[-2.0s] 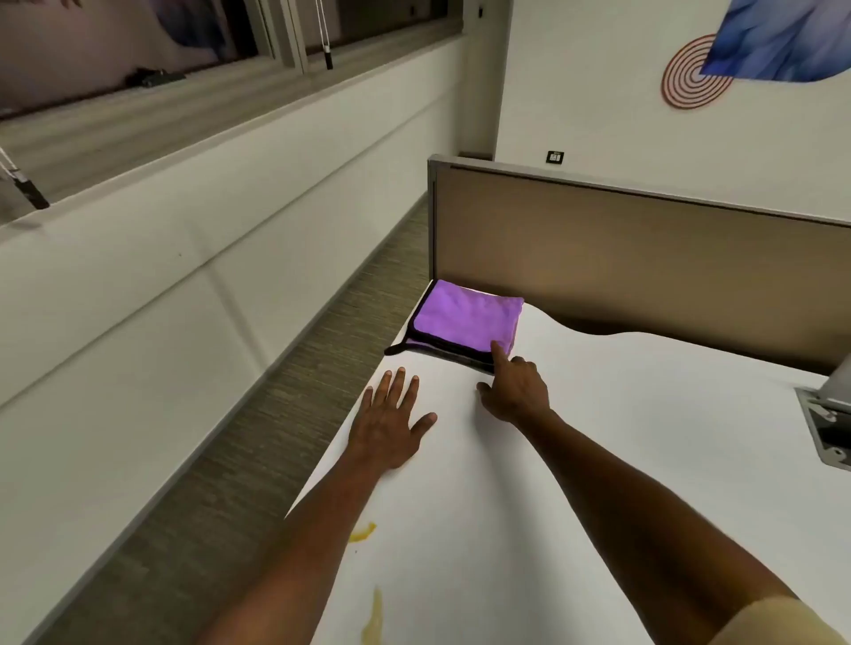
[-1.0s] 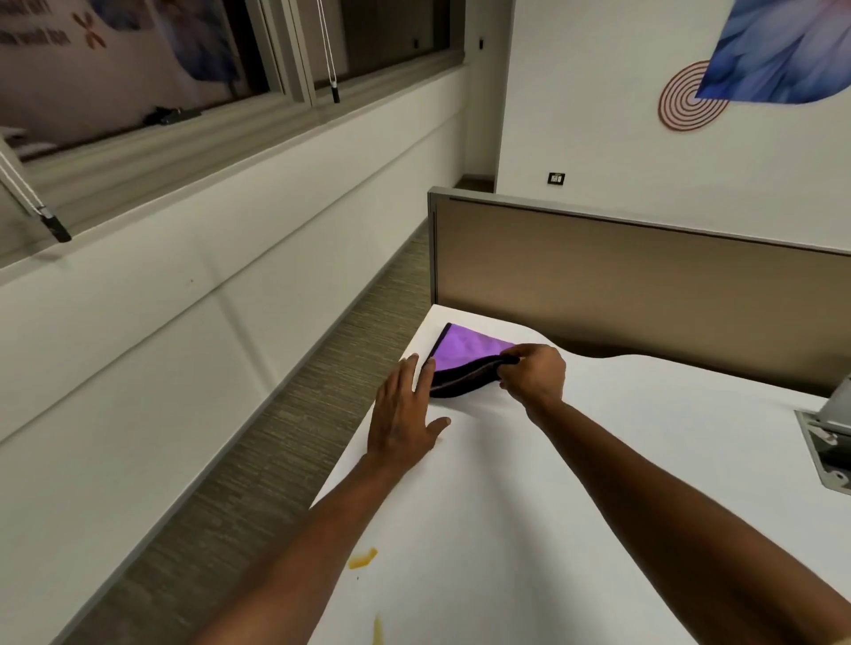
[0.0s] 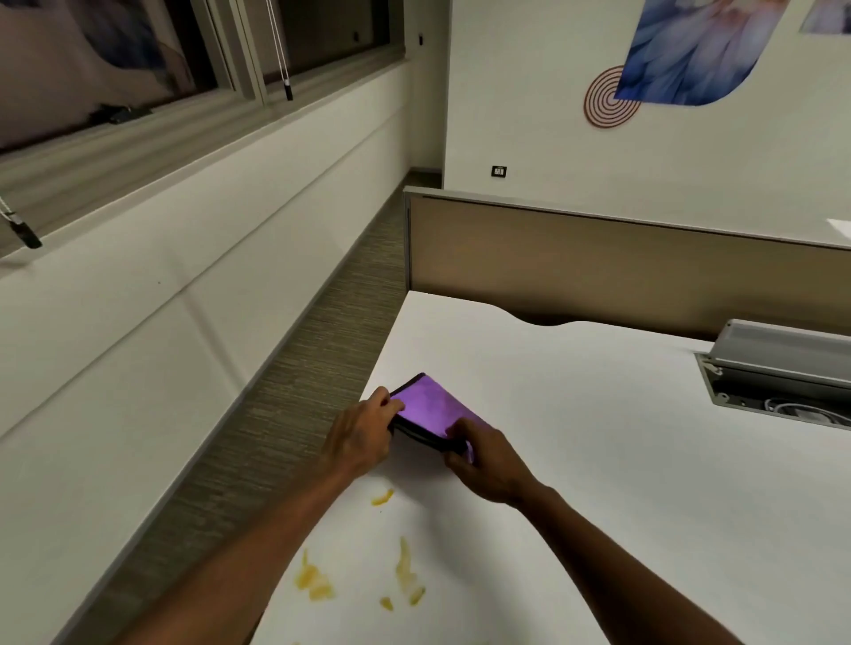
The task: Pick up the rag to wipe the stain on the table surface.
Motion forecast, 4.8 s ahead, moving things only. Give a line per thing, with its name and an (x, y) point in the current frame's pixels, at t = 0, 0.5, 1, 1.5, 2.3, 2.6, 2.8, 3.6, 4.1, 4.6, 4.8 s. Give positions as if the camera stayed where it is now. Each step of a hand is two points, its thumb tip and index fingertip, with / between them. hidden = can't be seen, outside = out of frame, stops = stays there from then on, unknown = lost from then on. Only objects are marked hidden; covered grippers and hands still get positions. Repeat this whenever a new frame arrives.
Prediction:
purple rag with black trim: (435, 414) (410, 475) (415, 479) (408, 488) (441, 501) (399, 541) (440, 527) (408, 571) (414, 580) (448, 576) (427, 614)
left hand: (381, 431)/(397, 409) (351, 512)/(371, 491) (352, 501)/(358, 476) (327, 481)/(334, 453) (350, 469)/(355, 439) (350, 469)/(355, 438) (364, 471)/(369, 438) (376, 466)/(385, 432) stops
right hand: (450, 455)/(455, 448) (419, 528)/(429, 510) (374, 498)/(387, 460) (388, 515)/(378, 484) (421, 511)/(413, 488) (389, 582)/(372, 541) (437, 553)/(421, 516) (383, 617)/(378, 564) (387, 623)/(392, 567) (410, 579)/(429, 532) (405, 642)/(419, 581)

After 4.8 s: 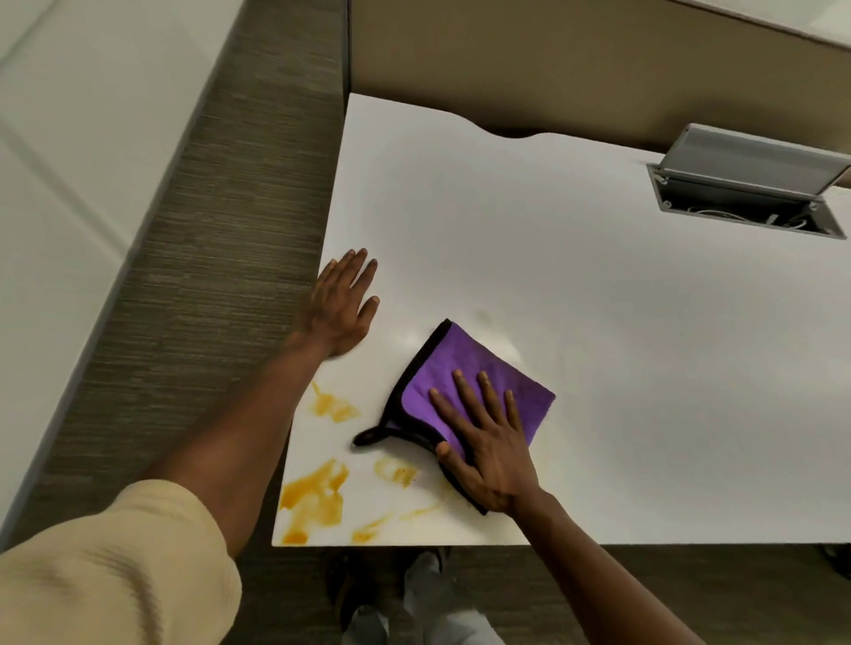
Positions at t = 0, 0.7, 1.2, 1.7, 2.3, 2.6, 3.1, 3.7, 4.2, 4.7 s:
purple rag with black trim: (468, 406) (483, 378) (503, 350) (503, 348) (527, 398) (513, 358) (537, 368) (539, 349) (545, 394) (470, 354)
right hand: (443, 433)/(442, 386) (456, 394)/(464, 353) (463, 296)/(491, 317) (453, 332)/(491, 308) (495, 400)/(490, 363) (469, 353)/(476, 320) (490, 361)/(496, 328) (494, 346)/(493, 314) (511, 409)/(504, 371) (437, 363)/(443, 329)

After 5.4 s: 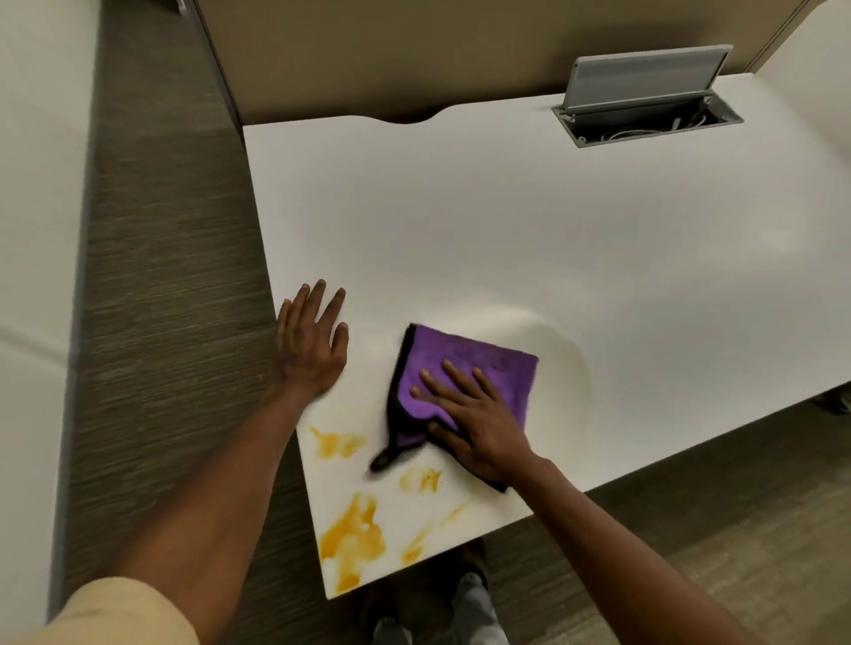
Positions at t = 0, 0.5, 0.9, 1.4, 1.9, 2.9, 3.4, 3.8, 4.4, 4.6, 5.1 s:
purple rag with black trim: (463, 398) (490, 411) (526, 417) (516, 451) (491, 471) (401, 448) (368, 457) (362, 463) (376, 433) (373, 452) (379, 444)
right hand: (430, 419)/(417, 384) (452, 437)/(445, 398) (480, 422)/(478, 385) (485, 460)/(476, 421) (462, 481)/(446, 443) (382, 463)/(360, 431) (341, 485)/(316, 452) (342, 495)/(313, 464) (346, 451)/(321, 421) (353, 491)/(324, 455) (302, 465)/(332, 406)

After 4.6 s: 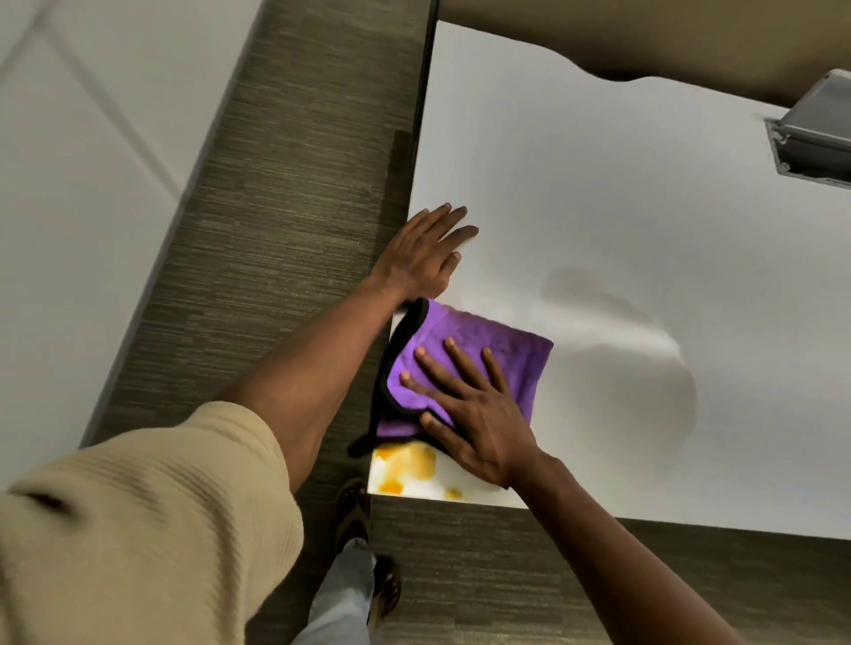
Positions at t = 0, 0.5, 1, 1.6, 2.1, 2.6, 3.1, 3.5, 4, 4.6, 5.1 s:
purple rag with black trim: (460, 383) (464, 379) (465, 382) (484, 404) (505, 421) (519, 422) (472, 393) (503, 376) (554, 361) (536, 390) (533, 441)
left hand: (454, 255)/(470, 230) (452, 253)/(470, 227) (453, 253)/(470, 226) (454, 254)/(470, 228) (454, 254)/(469, 228) (454, 254)/(470, 228) (454, 255)/(469, 230) (451, 253)/(469, 229) (454, 255)/(473, 229) (465, 278)/(482, 248) (468, 280)/(486, 250)
right hand: (428, 409)/(412, 364) (390, 364)/(431, 324) (386, 369)/(436, 318) (425, 406)/(439, 354) (449, 423)/(455, 372) (466, 433)/(464, 384) (426, 403)/(424, 358) (438, 366)/(446, 324) (500, 344)/(510, 308) (484, 386)/(482, 344) (482, 448)/(470, 401)

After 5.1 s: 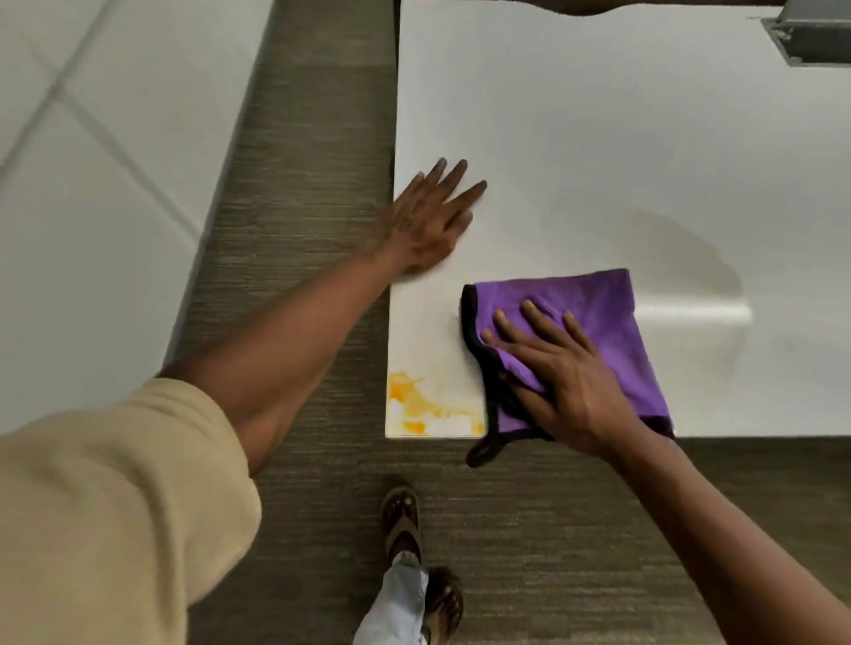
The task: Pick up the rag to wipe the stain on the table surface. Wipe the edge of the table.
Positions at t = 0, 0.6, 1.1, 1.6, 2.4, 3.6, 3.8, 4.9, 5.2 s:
purple rag with black trim: (562, 355) (538, 276) (561, 317) (578, 373) (683, 243) (551, 346) (566, 330) (526, 374) (490, 365)
left hand: (465, 210)/(479, 179) (455, 198)/(468, 167) (457, 202)/(472, 167) (462, 207)/(478, 170) (455, 203)/(462, 164) (456, 194)/(463, 150) (457, 196)/(464, 153) (462, 244)/(482, 209) (462, 239)/(481, 204)
right hand: (506, 372)/(486, 328) (480, 293)/(471, 253) (500, 318)/(489, 276) (514, 376)/(505, 321) (623, 224)/(636, 189) (492, 353)/(485, 300) (499, 309)/(497, 266) (480, 383)/(465, 329) (436, 372)/(429, 322)

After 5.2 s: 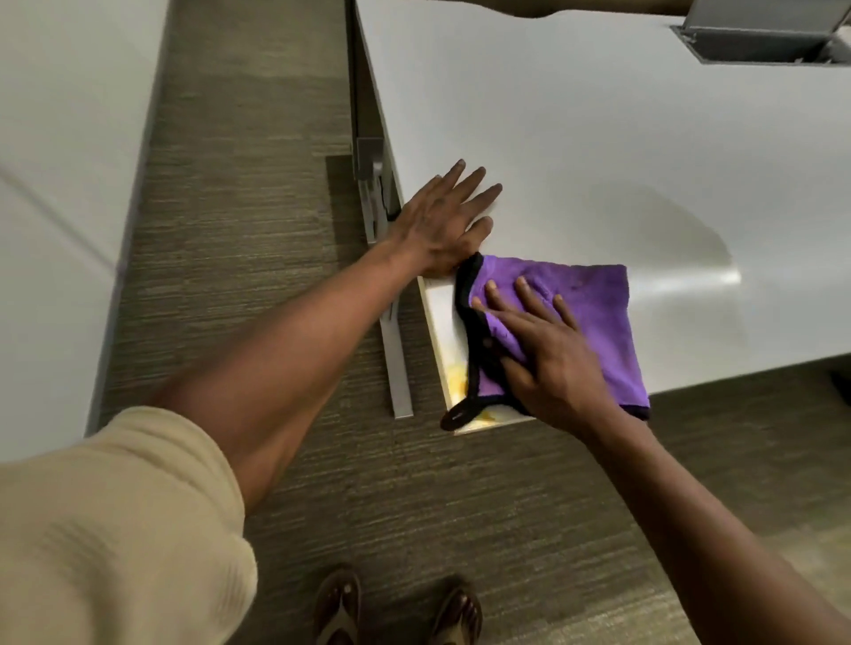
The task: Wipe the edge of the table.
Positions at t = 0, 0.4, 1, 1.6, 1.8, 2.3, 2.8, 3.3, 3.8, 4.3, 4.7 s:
purple rag with black trim: (553, 336) (548, 341) (511, 337) (509, 369) (530, 342) (568, 333) (590, 350) (605, 390) (576, 401) (568, 393) (548, 390)
left hand: (484, 221)/(492, 187) (488, 226)/(507, 191) (487, 214)/(496, 185) (487, 209)/(485, 189) (487, 208)/(484, 187) (501, 242)/(512, 205) (499, 241)/(504, 202) (495, 241)/(499, 203) (495, 238)/(497, 200) (507, 271)/(520, 221) (504, 254)/(508, 197)
right hand: (496, 354)/(476, 304) (498, 359)/(475, 300) (463, 347)/(442, 300) (475, 395)/(441, 354) (491, 340)/(475, 294) (519, 335)/(509, 283) (540, 345)/(534, 293) (553, 404)/(550, 345) (549, 412)/(527, 357) (524, 429)/(522, 373) (503, 423)/(492, 383)

